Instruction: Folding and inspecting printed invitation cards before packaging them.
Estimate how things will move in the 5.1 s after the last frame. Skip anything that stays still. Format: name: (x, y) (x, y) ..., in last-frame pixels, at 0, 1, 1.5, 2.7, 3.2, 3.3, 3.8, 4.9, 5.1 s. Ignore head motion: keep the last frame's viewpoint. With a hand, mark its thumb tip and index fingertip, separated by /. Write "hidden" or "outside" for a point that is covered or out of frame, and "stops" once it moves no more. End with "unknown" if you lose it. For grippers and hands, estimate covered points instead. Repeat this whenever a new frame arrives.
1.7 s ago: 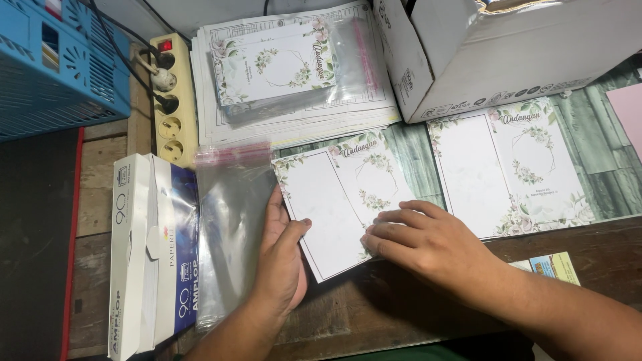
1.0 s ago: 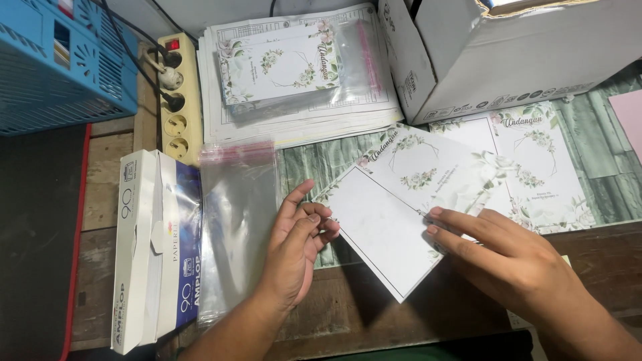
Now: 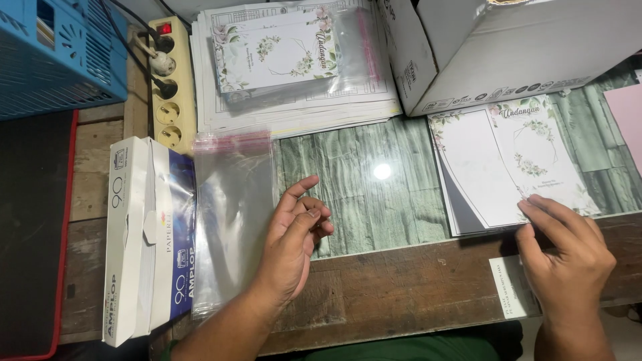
floral invitation card: (512, 162) (491, 163) stops
floral invitation card: (276, 50) (276, 50) (267, 47) (334, 183) (330, 176) (333, 178) (329, 178) (431, 129) (442, 120)
clear plastic sleeve: (297, 48) (297, 48) (289, 44) (359, 182) (356, 176) (356, 176) (354, 178) (320, 163) (282, 209)
left hand: (315, 210)/(317, 181) (363, 270)/(345, 275) (355, 260)/(336, 267) (278, 201)/(280, 197) (279, 202)/(277, 209) (282, 202)/(280, 209) (280, 203)/(276, 219) (211, 201)/(217, 181) (175, 232)/(141, 192)
right hand: (533, 219)/(522, 205) (376, 159)/(361, 137) (303, 79)/(299, 16) (459, 182)/(460, 163) (461, 178)/(465, 157) (461, 179)/(454, 160) (466, 162)/(463, 149) (543, 120)/(519, 109) (549, 118)/(531, 103)

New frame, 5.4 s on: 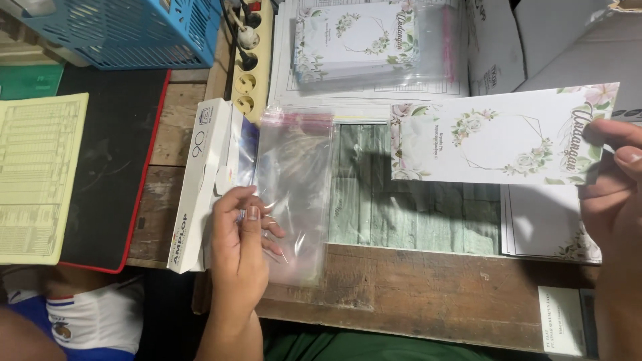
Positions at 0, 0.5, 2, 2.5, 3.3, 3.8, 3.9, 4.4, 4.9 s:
floral invitation card: (499, 135) (483, 142) (461, 170) (455, 174) (451, 240) (445, 248) (443, 248) (436, 242) (432, 235)
left hand: (251, 211)/(251, 193) (263, 248)/(257, 214) (276, 268)/(304, 234) (289, 274)/(293, 229) (456, 312)/(396, 204) (459, 324)/(398, 204) (456, 318)/(396, 204) (447, 308)/(391, 203) (444, 341)/(382, 206)
right hand: (615, 149)/(595, 128) (595, 155)/(576, 131) (562, 167)/(542, 149) (549, 168)/(531, 153) (515, 232)/(488, 185) (488, 243)/(475, 186) (489, 237)/(475, 182) (478, 240)/(473, 175) (490, 285)/(434, 234)

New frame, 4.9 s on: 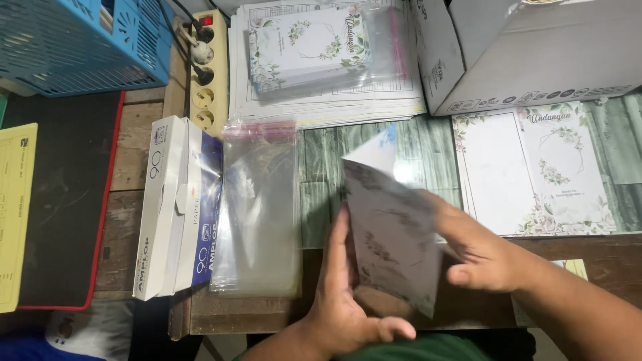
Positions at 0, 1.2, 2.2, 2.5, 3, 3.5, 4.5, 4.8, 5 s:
floral invitation card: (389, 229) (375, 228) (374, 218) (374, 218) (373, 220) stops
left hand: (404, 330)/(341, 206) (348, 242)/(279, 186) (347, 227)/(302, 177) (347, 228)/(303, 180) (347, 229)/(302, 183) (349, 242)/(332, 204) (341, 235)/(332, 193) (341, 236)/(340, 196) (342, 237)/(349, 203)
right hand: (446, 270)/(394, 227) (414, 204)/(421, 182) (396, 287)/(376, 260) (391, 257)/(374, 226) (385, 219)/(370, 184) (395, 234)/(373, 204) (404, 284)/(372, 266) (402, 289)/(372, 275) (393, 268)/(369, 248)

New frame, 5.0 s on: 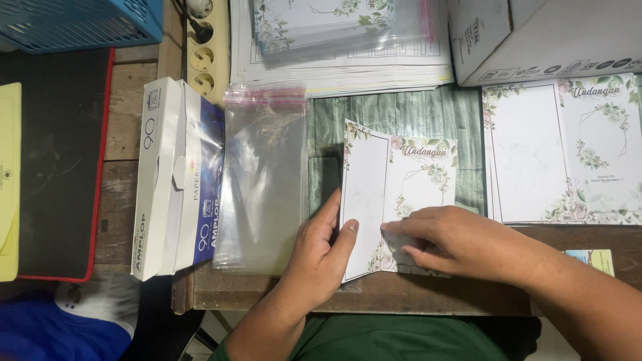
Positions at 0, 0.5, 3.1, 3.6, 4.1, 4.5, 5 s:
floral invitation card: (386, 204) (387, 205) (567, 149) (566, 143) stops
floral invitation card: (324, 12) (324, 12) (324, 12) (324, 12) (324, 12) (320, 24) (331, 58)
clear plastic sleeve: (345, 12) (345, 12) (345, 12) (345, 12) (345, 12) (342, 22) (355, 57)
left hand: (354, 220)/(362, 183) (356, 221)/(366, 183) (383, 262)/(388, 214) (393, 291)/(389, 281) (392, 298)/(372, 292) (392, 298)/(368, 295) (393, 298)/(378, 294)
right hand: (405, 253)/(379, 231) (399, 210)/(383, 162) (631, 128)/outside (616, 111)/(630, 96) (368, 87)/(345, 35) (369, 74)/(347, 21) (374, 92)/(371, 89)

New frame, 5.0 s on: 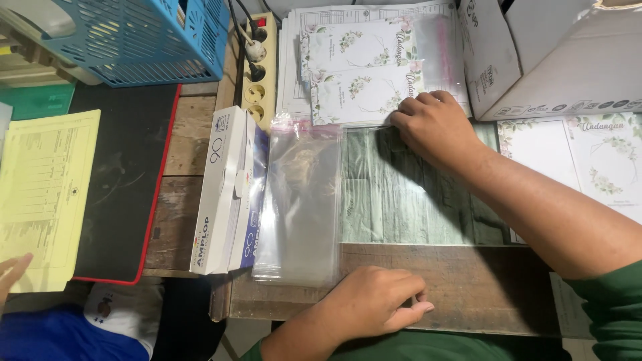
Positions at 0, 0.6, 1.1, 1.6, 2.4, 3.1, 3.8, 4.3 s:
floral invitation card: (367, 95) (389, 190) (408, 168) (391, 164) (389, 163) (430, 165) (487, 138) (481, 136)
clear plastic sleeve: (387, 94) (403, 184) (423, 170) (412, 169) (416, 166) (418, 160) (323, 194) (310, 198)
left hand: (427, 306)/(413, 303) (297, 208)/(383, 206) (346, 181)/(353, 172) (341, 185)/(342, 183) (338, 186)/(338, 180) (313, 169)/(327, 158) (246, 226)/(254, 192) (301, 243)/(298, 249)
right hand: (403, 124)/(400, 121) (445, 172)/(441, 169) (482, 192)/(499, 168) (508, 180)/(519, 167) (528, 173)/(504, 164) (534, 168)/(518, 156) (578, 137)/(575, 134) (572, 141)/(559, 135)

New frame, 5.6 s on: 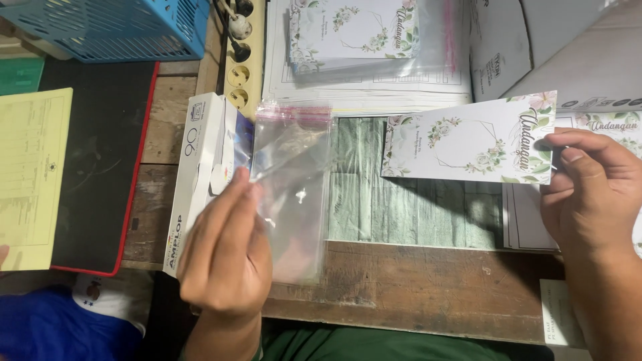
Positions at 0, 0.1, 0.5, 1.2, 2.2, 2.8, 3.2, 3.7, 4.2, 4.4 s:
floral invitation card: (469, 140) (471, 140) (463, 144) (462, 144) (445, 146) (446, 215) (427, 204) (420, 203) stops
clear plastic sleeve: (291, 175) (300, 190) (291, 192) stops
left hand: (256, 195)/(253, 187) (292, 232)/(292, 227) (282, 258)/(303, 250) (306, 279)/(320, 268) (319, 256)/(303, 227) (417, 284)/(397, 172) (423, 288)/(404, 181) (412, 274)/(403, 185) stops
right hand: (567, 150)/(553, 144) (566, 152)/(555, 146) (557, 154)/(545, 146) (556, 154)/(545, 147) (514, 162)/(549, 144) (523, 204)/(525, 154) (476, 239)/(496, 146) (447, 251)/(472, 191) (435, 245)/(436, 208) (435, 244)/(435, 209)

